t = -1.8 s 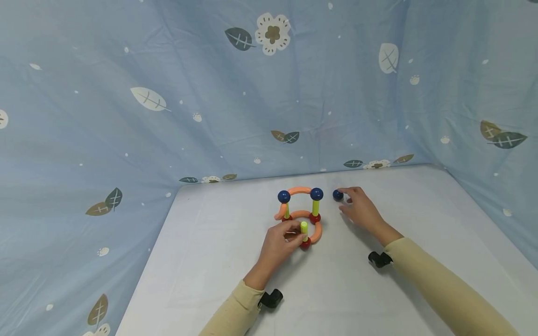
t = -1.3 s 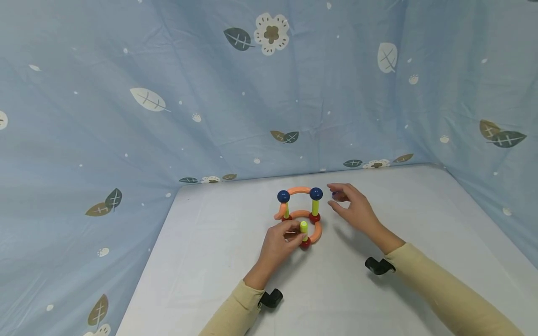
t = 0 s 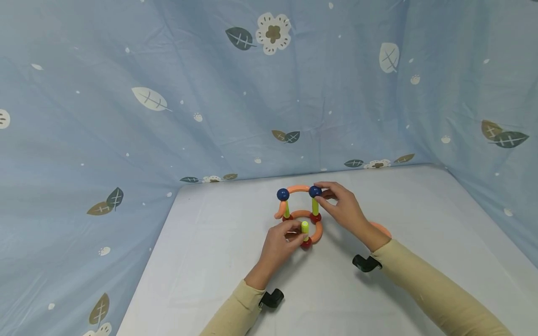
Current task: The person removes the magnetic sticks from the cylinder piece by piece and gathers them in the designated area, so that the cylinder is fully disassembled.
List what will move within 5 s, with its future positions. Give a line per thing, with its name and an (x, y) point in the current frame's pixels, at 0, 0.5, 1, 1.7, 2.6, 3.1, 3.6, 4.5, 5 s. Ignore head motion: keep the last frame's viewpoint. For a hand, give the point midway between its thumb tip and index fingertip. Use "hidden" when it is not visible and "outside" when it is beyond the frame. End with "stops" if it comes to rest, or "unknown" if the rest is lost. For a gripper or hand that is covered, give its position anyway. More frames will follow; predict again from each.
right hand: (314, 193) (315, 193) (315, 194) (329, 204) (312, 242) (307, 243) stops

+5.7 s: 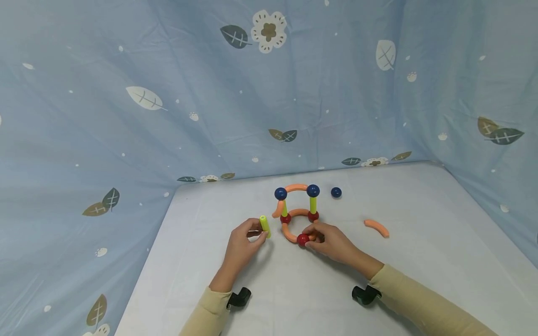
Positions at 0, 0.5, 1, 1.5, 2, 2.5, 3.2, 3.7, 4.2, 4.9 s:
lime green straight magnetic stick: (266, 226) (243, 226) (231, 228) (228, 230) stops
left hand: (265, 232) (241, 232) (227, 228) (223, 231) (224, 234) (224, 234) (234, 231) (258, 235) (270, 226) (280, 220)
right hand: (304, 242) (303, 242) (303, 242) (304, 242) (304, 242) (304, 242) (309, 239) (314, 236) stops

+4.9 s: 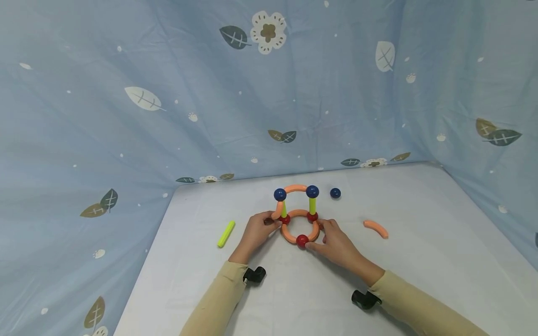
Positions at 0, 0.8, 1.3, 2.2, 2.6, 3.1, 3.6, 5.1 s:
magnetic stick and ball cylinder frame: (298, 214) (296, 215) (295, 215) (293, 217) (292, 219) stops
left hand: (279, 221) (276, 224) (277, 226) (279, 236) (282, 242) (287, 247) (289, 247) (261, 223)
right hand: (312, 235) (313, 236) (309, 242) (315, 233) (315, 228) (313, 223) (312, 220) (314, 226)

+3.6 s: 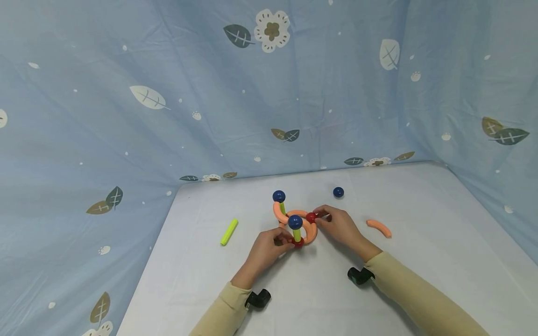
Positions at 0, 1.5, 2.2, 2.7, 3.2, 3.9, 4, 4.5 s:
left hand: (292, 246) (264, 222) (281, 220) (295, 224) stops
right hand: (315, 219) (317, 225) (308, 228) (302, 227) stops

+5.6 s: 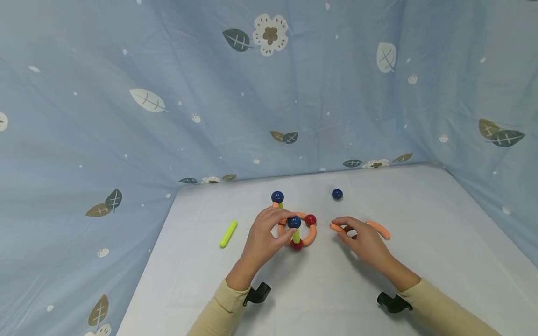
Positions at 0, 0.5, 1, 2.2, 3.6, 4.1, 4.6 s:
orange curved magnetic stick: (340, 231) (355, 230) (362, 228) (363, 228) hidden (365, 228) (365, 228)
left hand: (295, 224) (295, 224) (294, 225) (295, 225) (293, 224) (288, 223) (283, 220)
right hand: (335, 231) (350, 229) (357, 228) (360, 227) (330, 233) (321, 230) (308, 226)

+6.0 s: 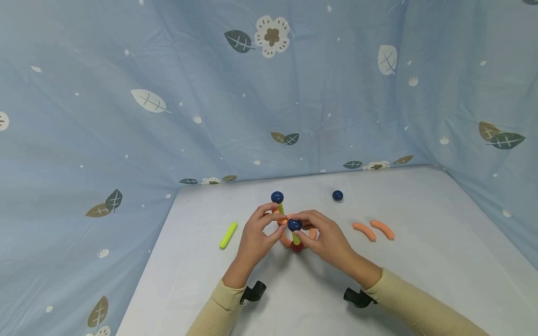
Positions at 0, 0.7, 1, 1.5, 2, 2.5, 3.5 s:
left hand: (285, 224) (284, 224) (283, 224) (278, 222) (278, 224) (289, 235) (296, 237)

